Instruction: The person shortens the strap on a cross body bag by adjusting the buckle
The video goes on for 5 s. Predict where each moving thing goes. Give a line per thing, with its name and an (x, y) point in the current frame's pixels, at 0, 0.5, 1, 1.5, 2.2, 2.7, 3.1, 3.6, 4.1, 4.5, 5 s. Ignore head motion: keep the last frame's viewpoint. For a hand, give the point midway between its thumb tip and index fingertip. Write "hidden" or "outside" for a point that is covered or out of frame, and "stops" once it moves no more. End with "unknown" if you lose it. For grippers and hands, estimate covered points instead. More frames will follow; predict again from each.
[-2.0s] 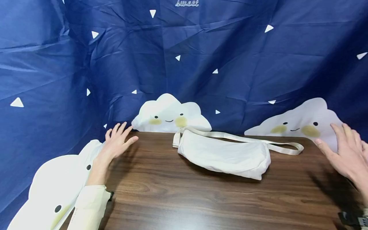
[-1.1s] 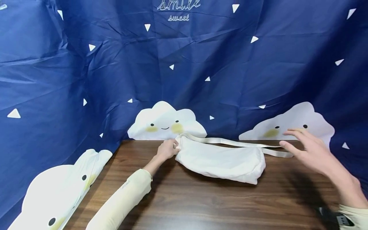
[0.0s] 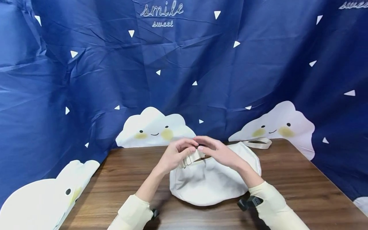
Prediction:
right hand: (201, 143) (204, 154) (211, 140) (207, 145) (204, 146) stops

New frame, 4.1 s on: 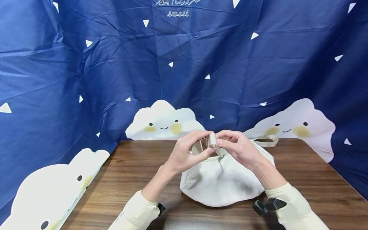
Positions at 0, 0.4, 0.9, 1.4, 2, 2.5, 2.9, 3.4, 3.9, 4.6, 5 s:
left hand: (217, 143) (214, 140) (214, 141) (211, 139) (211, 140) (209, 136) (212, 141) (208, 137) (213, 141) (211, 139) (208, 139)
right hand: (219, 142) (220, 144) (218, 143) (218, 147) (219, 144) (218, 147) (218, 145) (216, 149) (216, 141) (224, 142) (223, 138)

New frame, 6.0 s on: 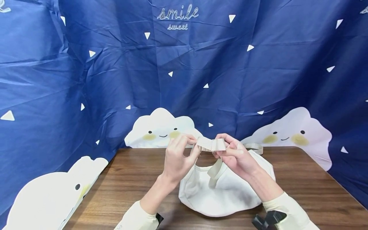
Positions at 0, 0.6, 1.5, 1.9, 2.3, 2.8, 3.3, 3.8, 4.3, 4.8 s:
left hand: (200, 144) (210, 145) (205, 145) (201, 144) (199, 148) (210, 155) (217, 154) (219, 158) (216, 153) (216, 155)
right hand: (222, 146) (220, 147) (229, 144) (228, 143) (225, 146) (224, 148) (222, 150) (222, 154) (221, 153) (222, 156)

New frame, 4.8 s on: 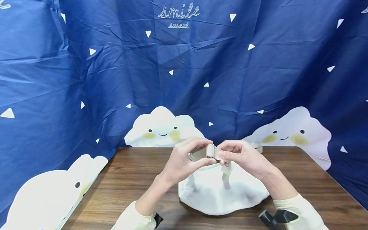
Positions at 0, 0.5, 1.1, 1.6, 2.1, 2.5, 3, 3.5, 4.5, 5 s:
left hand: (217, 154) (213, 150) (218, 157) (215, 154) (217, 156) (219, 158) (215, 154) (213, 152) (206, 148) (202, 144)
right hand: (223, 155) (226, 152) (222, 154) (225, 154) (224, 155) (220, 159) (224, 156) (229, 150) (244, 143) (249, 142)

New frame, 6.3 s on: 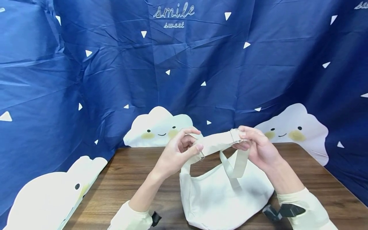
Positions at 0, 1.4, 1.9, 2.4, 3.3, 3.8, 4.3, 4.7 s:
left hand: (203, 139) (205, 148) (217, 152) (214, 154) (213, 152) (214, 155) (216, 157) (212, 153)
right hand: (248, 139) (246, 139) (222, 153) (224, 153) (222, 152) (222, 153) (220, 155) (224, 153)

